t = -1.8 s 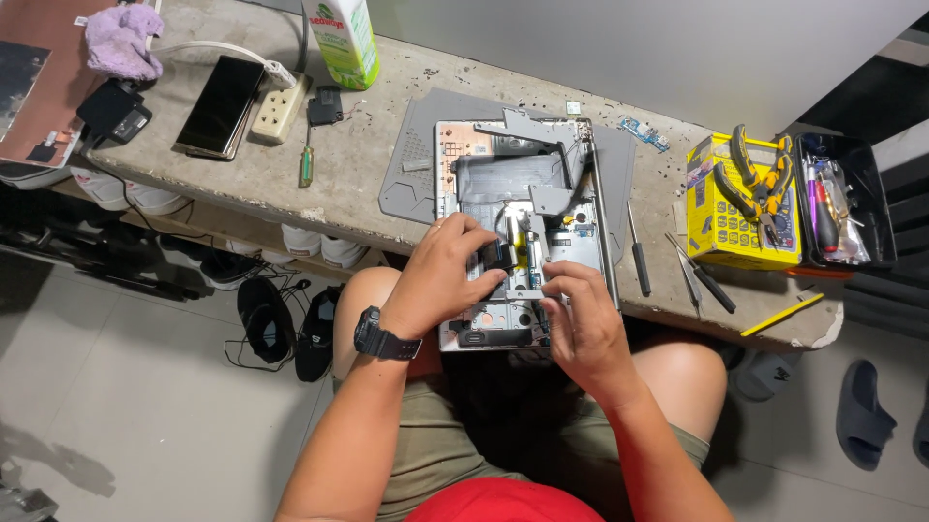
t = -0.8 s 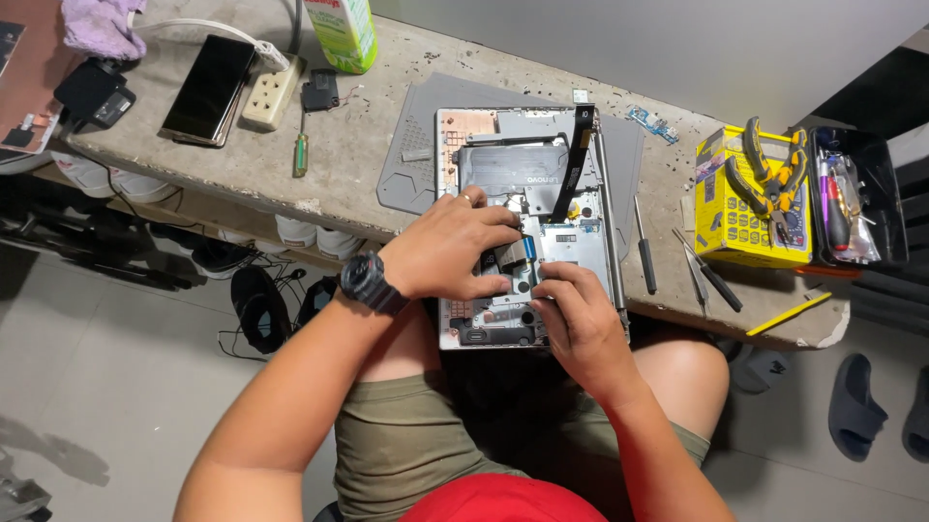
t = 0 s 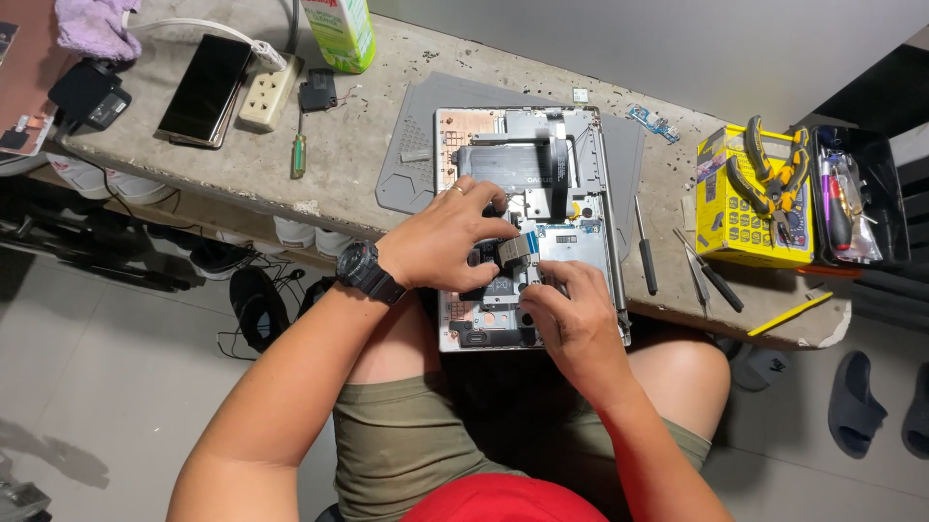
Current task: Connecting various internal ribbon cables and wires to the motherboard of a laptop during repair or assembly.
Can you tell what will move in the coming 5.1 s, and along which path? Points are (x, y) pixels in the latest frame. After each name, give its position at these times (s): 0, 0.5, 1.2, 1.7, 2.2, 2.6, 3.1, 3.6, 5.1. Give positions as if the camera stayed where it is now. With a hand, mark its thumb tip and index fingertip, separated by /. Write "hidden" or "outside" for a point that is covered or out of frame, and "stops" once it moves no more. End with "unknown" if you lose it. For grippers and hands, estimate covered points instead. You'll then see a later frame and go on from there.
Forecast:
right hand: (526, 300)/(525, 297) (529, 302)/(530, 300) (526, 302)/(526, 296) (528, 303)/(527, 293) (525, 303)/(523, 294) (528, 303)/(530, 294) (537, 308)/(531, 298) (525, 303)/(521, 298) (531, 324)/(527, 300)

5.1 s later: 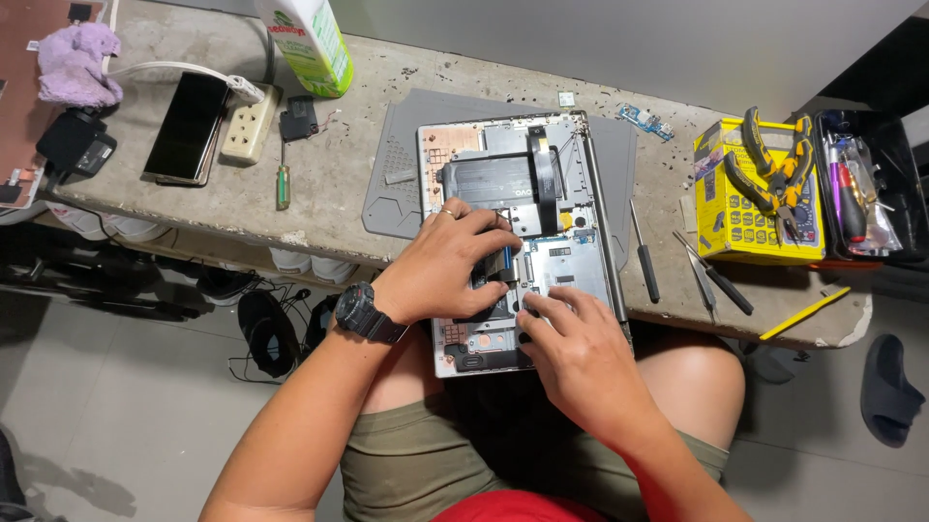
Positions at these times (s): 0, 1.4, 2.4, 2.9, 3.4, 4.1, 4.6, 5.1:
left hand: (501, 284)/(517, 246) (485, 262)/(511, 258) (486, 268)/(514, 252) (486, 263)/(503, 251) (473, 281)/(475, 267) (484, 283)/(474, 268) (477, 288)/(481, 246) (493, 266)/(498, 258)
right hand: (529, 343)/(523, 319) (543, 277)/(524, 249) (540, 298)/(523, 276) (519, 324)/(508, 309) (519, 319)/(516, 316) stops

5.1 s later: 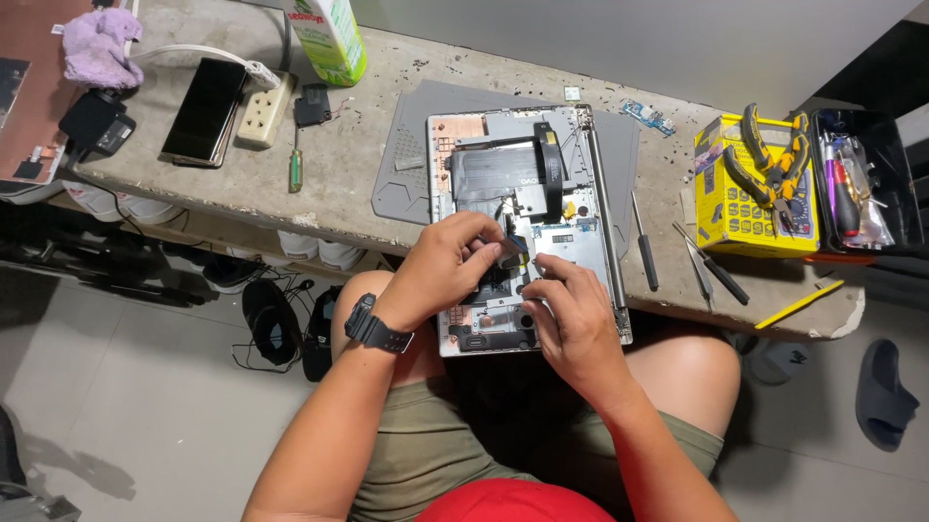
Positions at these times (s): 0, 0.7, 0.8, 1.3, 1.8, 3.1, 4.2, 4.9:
wide ribbon cable with blue tip: (512, 249) (542, 244) (543, 246) (529, 235) (546, 250) (546, 250) (524, 249) (522, 248)
left hand: (499, 249)/(503, 242) (504, 246)/(513, 237) (508, 256)/(522, 249) (514, 296)/(533, 268) (467, 263)/(494, 261) (500, 225)/(494, 222) (511, 234)/(516, 215) (513, 235)/(512, 221)
right hand: (526, 300)/(525, 295) (541, 295)/(539, 287) (547, 297)/(547, 286) (550, 291)/(547, 280) (523, 302)/(521, 295) (523, 302)/(523, 296) (518, 308)/(511, 299) (527, 300)/(520, 295)

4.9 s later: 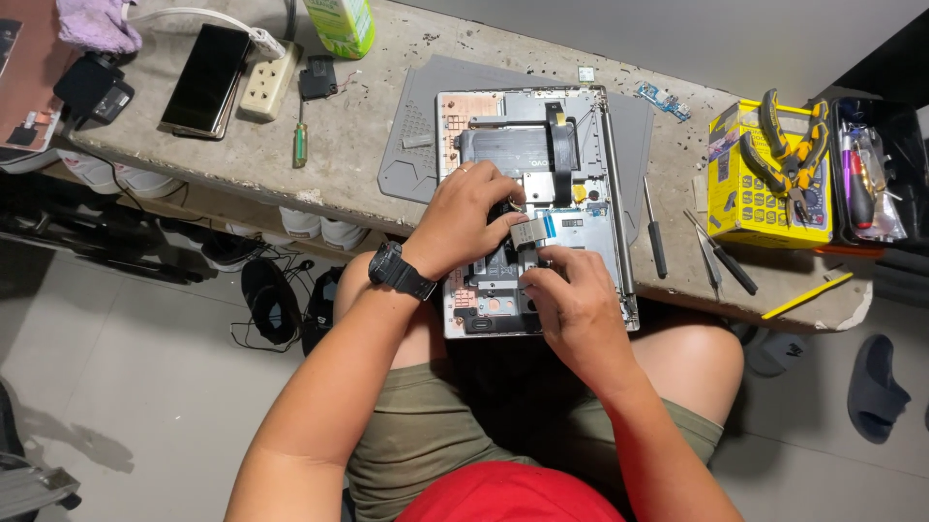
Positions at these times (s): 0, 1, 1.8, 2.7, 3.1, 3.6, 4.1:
left hand: (520, 218)/(520, 204) (525, 214)/(522, 203) (464, 197)/(515, 162) (494, 124)/(491, 124) (490, 124)/(487, 128) (498, 136)/(502, 125) (516, 157)/(509, 123)
right hand: (533, 284)/(526, 279) (536, 282)/(527, 283) (599, 238)/(588, 230) (611, 172)/(605, 165) (605, 173)/(602, 157) (613, 193)/(589, 166) (602, 240)/(589, 226)

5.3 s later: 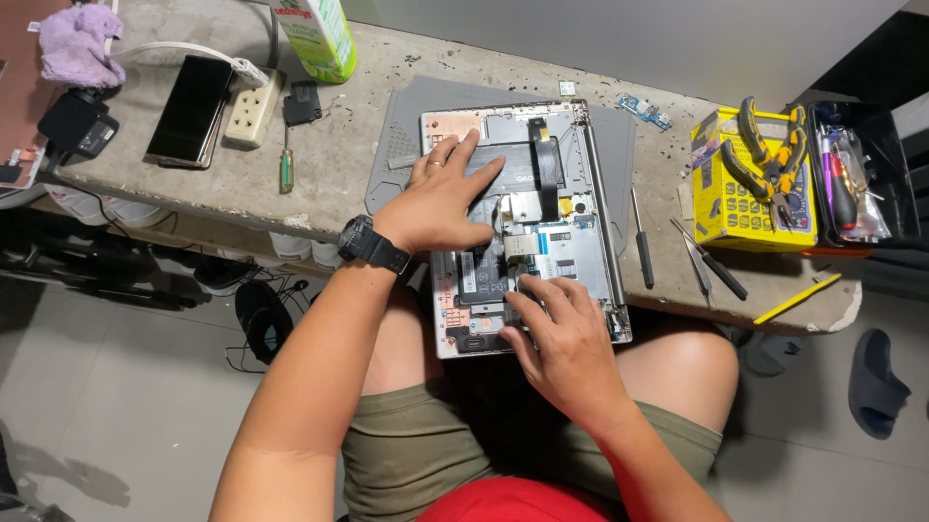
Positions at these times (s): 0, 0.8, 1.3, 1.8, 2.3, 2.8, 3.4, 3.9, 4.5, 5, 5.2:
left hand: (488, 234)/(497, 167) (503, 209)/(505, 160) (512, 216)/(508, 154) (510, 212)/(508, 154) (509, 211)/(508, 153) (511, 215)/(506, 152) (518, 214)/(507, 153) stops
right hand: (503, 328)/(509, 295) (543, 244)/(520, 221) (568, 242)/(558, 234) (554, 246)/(538, 238) (568, 239)/(518, 242) (575, 234)/(522, 235) (594, 246)/(525, 240) (585, 248)/(537, 235) (584, 249)/(529, 240) (525, 264)/(512, 231) (536, 254)/(522, 234)

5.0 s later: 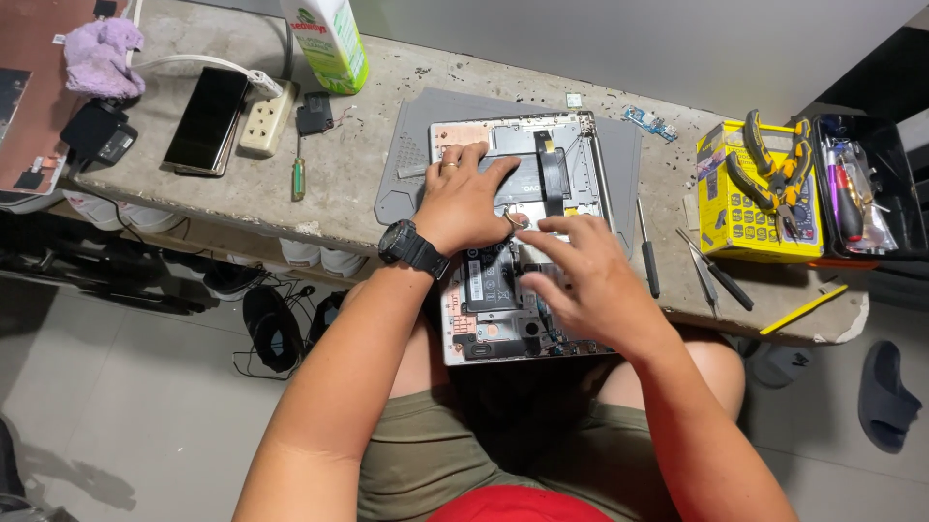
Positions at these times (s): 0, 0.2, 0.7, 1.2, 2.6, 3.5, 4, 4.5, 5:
wide ribbon cable with blue tip: (534, 258) (547, 255) (564, 252) (519, 261) (530, 251) stops
left hand: (525, 219)/(514, 164) (527, 219)/(515, 164) (528, 220)/(515, 164) (528, 220)/(514, 164) (524, 217)/(513, 165) (520, 222)/(514, 166) (532, 229)/(526, 158) (543, 212)/(531, 152) (544, 212)/(533, 154)
right hand: (532, 273)/(519, 240) (542, 262)/(529, 242) (593, 247)/(576, 227) (524, 298)/(516, 263) (578, 243)/(532, 228) (623, 225)/(576, 200) (623, 188)/(575, 163) (615, 183)/(576, 161) (628, 219)/(578, 192)

